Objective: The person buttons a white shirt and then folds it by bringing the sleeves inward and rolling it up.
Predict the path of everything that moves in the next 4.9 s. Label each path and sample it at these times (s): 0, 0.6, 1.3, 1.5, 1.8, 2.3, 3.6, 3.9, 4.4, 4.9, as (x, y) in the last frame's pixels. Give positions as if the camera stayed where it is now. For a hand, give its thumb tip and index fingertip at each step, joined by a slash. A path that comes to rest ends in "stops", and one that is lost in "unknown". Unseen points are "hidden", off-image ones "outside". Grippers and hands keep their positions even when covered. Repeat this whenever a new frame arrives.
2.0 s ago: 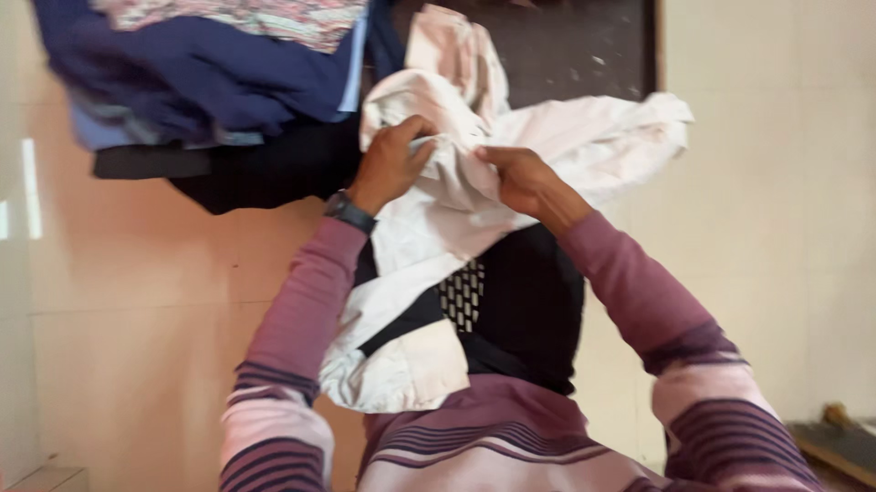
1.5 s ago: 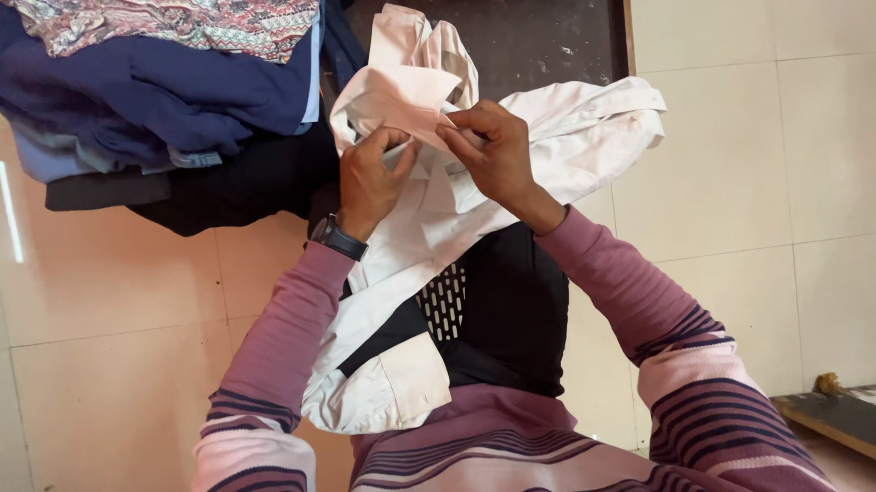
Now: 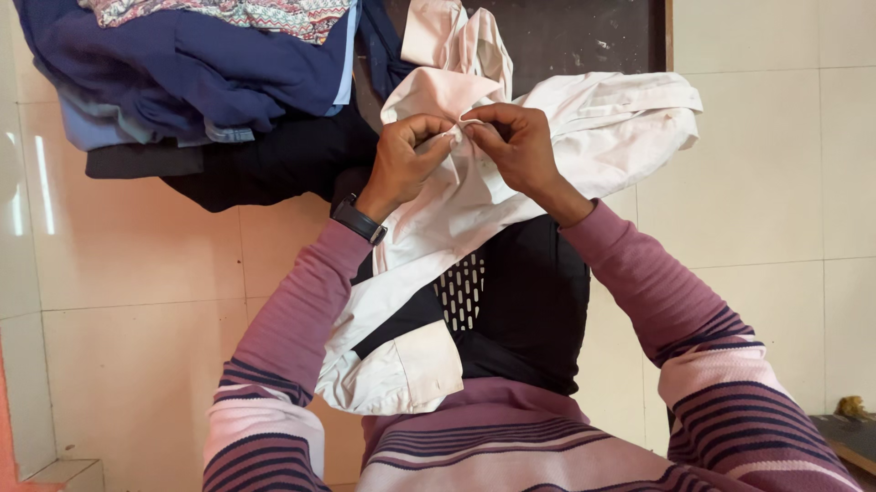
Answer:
left hand: (450, 140)/(453, 133) (454, 135)/(446, 129) (453, 137)/(445, 132) (454, 135)/(441, 108) (449, 150)/(461, 110) (454, 141)/(457, 124) (449, 130)/(398, 102) (425, 140)/(418, 129) (424, 139)/(435, 107) (449, 158)/(440, 92)
right hand: (468, 127)/(464, 120) (470, 131)/(463, 125) (460, 142)/(461, 128) (460, 145)/(463, 131) (466, 145)/(456, 137) (467, 142)/(470, 130) (475, 131)/(481, 116) (469, 158)/(470, 141) (470, 126)/(482, 118) (476, 116)/(473, 107)

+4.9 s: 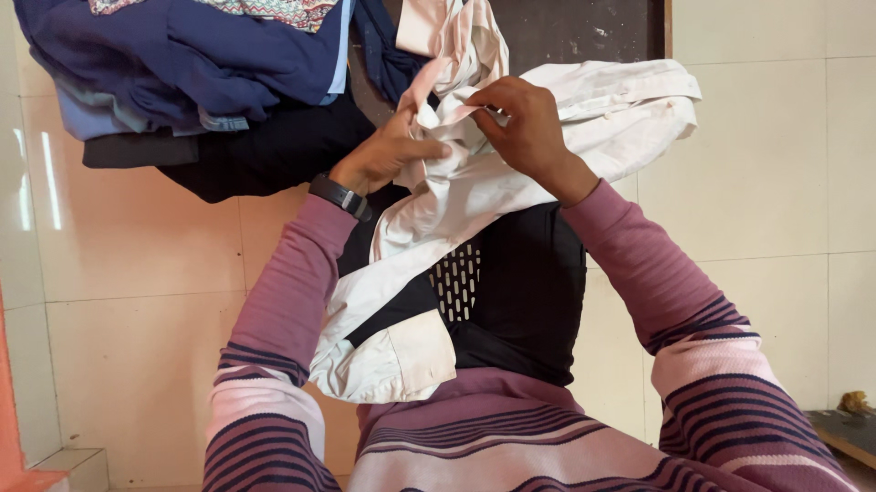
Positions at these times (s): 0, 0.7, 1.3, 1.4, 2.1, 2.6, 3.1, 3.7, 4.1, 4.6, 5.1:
white button-up shirt: (465, 175) (465, 172) (466, 174) (466, 174) (464, 168) (463, 169) (462, 166) (457, 154) (457, 156) (462, 156) (465, 164)
left hand: (447, 153)/(438, 86) (431, 128)/(427, 80) (448, 136)/(431, 85) (449, 136)/(431, 86) (418, 107)/(422, 76) (414, 115)/(422, 115) (414, 116)/(412, 117) (405, 82)/(413, 82) (401, 100)/(402, 75) (391, 94)/(390, 73) (453, 129)/(443, 103)
right hand: (475, 110)/(471, 101) (478, 121)/(478, 114) (463, 129)/(466, 124) (462, 133)/(462, 125) (473, 128)/(479, 112) (475, 131)/(468, 113) (483, 123)/(481, 107) (477, 94)/(512, 122) (460, 138)/(470, 140) (469, 111)/(483, 98) (478, 110)/(473, 112)

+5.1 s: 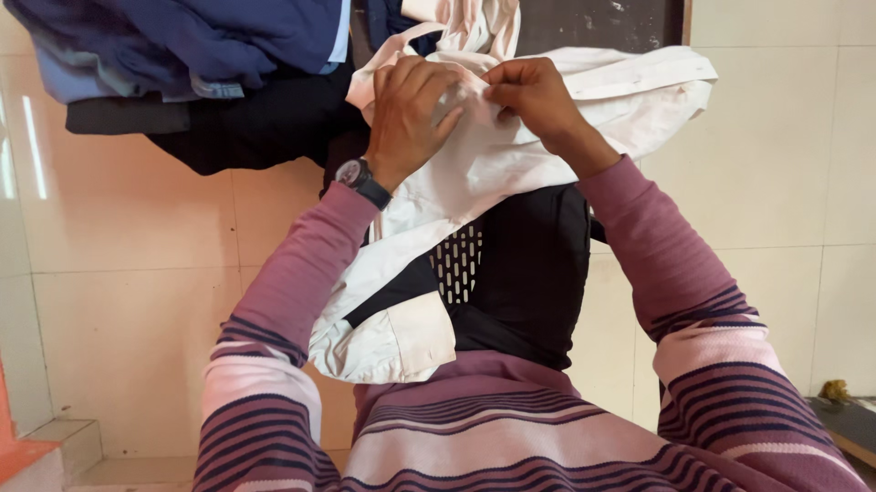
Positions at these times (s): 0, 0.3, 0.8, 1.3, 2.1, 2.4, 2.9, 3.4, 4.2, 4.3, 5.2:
left hand: (463, 110)/(454, 83) (446, 103)/(447, 95) (465, 110)/(468, 102) (462, 109)/(459, 106) (463, 114)/(454, 115) (463, 112)/(454, 115) (460, 110)/(451, 93) (412, 75)/(404, 78) (401, 44)/(377, 33) (433, 76)/(415, 44) (416, 68)/(407, 76)
right hand: (489, 92)/(483, 94) (491, 86)/(490, 77) (490, 89)/(497, 92) (497, 89)/(488, 90) (472, 110)/(479, 102) (473, 116)/(477, 104) (467, 110)/(473, 96) (479, 96)/(480, 81) (488, 88)/(486, 78) (479, 95)/(478, 83) (497, 78)/(502, 64)

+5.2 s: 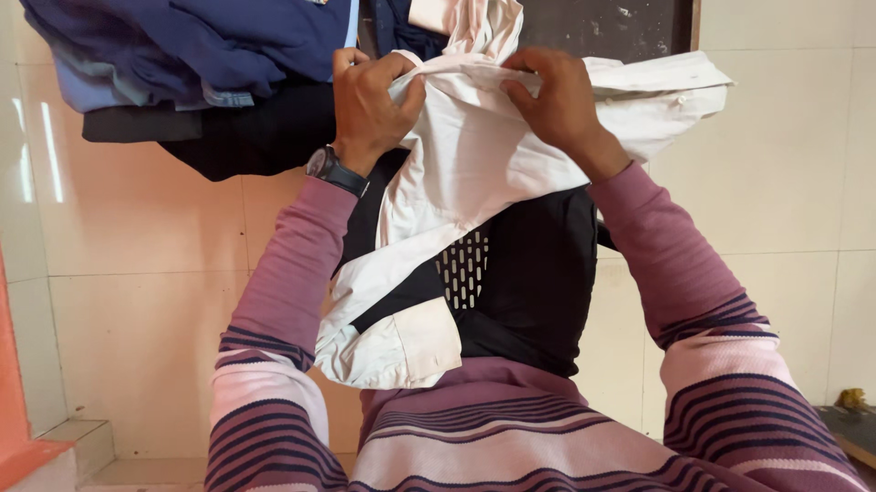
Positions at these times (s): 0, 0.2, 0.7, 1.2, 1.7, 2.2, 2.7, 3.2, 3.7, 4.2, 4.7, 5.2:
white button-up shirt: (472, 144) (473, 141) (476, 142) (483, 146) (489, 150) (487, 150) (487, 151) (487, 152) (486, 154) (487, 155) stops
left hand: (421, 73)/(413, 81) (415, 71)/(409, 78) (412, 73)/(402, 78) (461, 94)/(450, 64) (477, 109)/(471, 85) (474, 111)/(476, 102) (476, 112)/(466, 108) (475, 110)/(471, 106) (473, 110)/(467, 108) (471, 116)/(477, 66) (475, 115)/(461, 112) (475, 112)/(470, 104)
right hand: (503, 82)/(508, 67) (497, 84)/(512, 81) (498, 85)/(507, 78) (498, 93)/(506, 94) (486, 103)/(488, 106) (508, 80)/(512, 54) (493, 100)/(497, 104) (488, 107)/(488, 104) (487, 111)/(487, 104) (480, 118)/(483, 101) (480, 104)/(479, 93) (483, 108)/(484, 99)

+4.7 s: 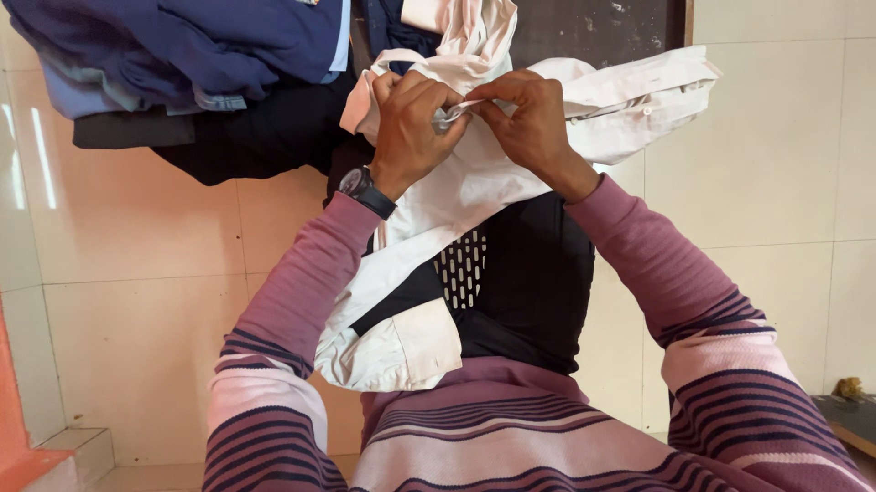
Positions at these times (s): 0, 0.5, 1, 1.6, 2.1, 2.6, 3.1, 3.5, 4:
white button-up shirt: (479, 159) (478, 161) (471, 147) (415, 105) (435, 96) stops
left hand: (467, 116)/(454, 113) (468, 112)/(463, 104) (386, 67)/(347, 35) (243, 23)/(211, 18) (442, 122)/(437, 111) (443, 131)/(447, 123) (458, 129)/(452, 103) (452, 132)/(455, 107) (458, 124)/(452, 117)
right hand: (473, 104)/(472, 93) (476, 109)/(476, 99) (513, 76)/(513, 65) (507, 103)/(510, 87) (496, 119)/(496, 117) (483, 109)/(477, 103) (482, 117)/(484, 114) (478, 119)/(469, 105) (467, 124)/(470, 116)

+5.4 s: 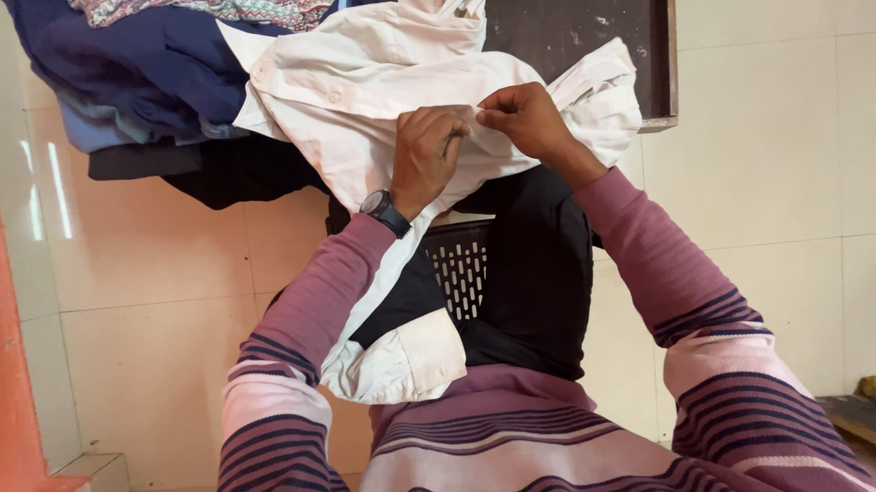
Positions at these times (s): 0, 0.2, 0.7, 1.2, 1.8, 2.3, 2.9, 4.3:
left hand: (460, 134)/(463, 132) (456, 131)/(455, 127) (455, 129)/(455, 119) (458, 131)/(454, 132) (459, 124)/(450, 121) (457, 128)/(451, 126) (454, 126)/(455, 120) (407, 105)/(410, 104)
right hand: (480, 115)/(479, 118) (475, 124)/(476, 125) (469, 126)/(470, 125) (471, 127)/(472, 128) (463, 125)/(465, 118) (468, 121)/(470, 111) (466, 124)/(466, 119) (485, 116)/(479, 104)

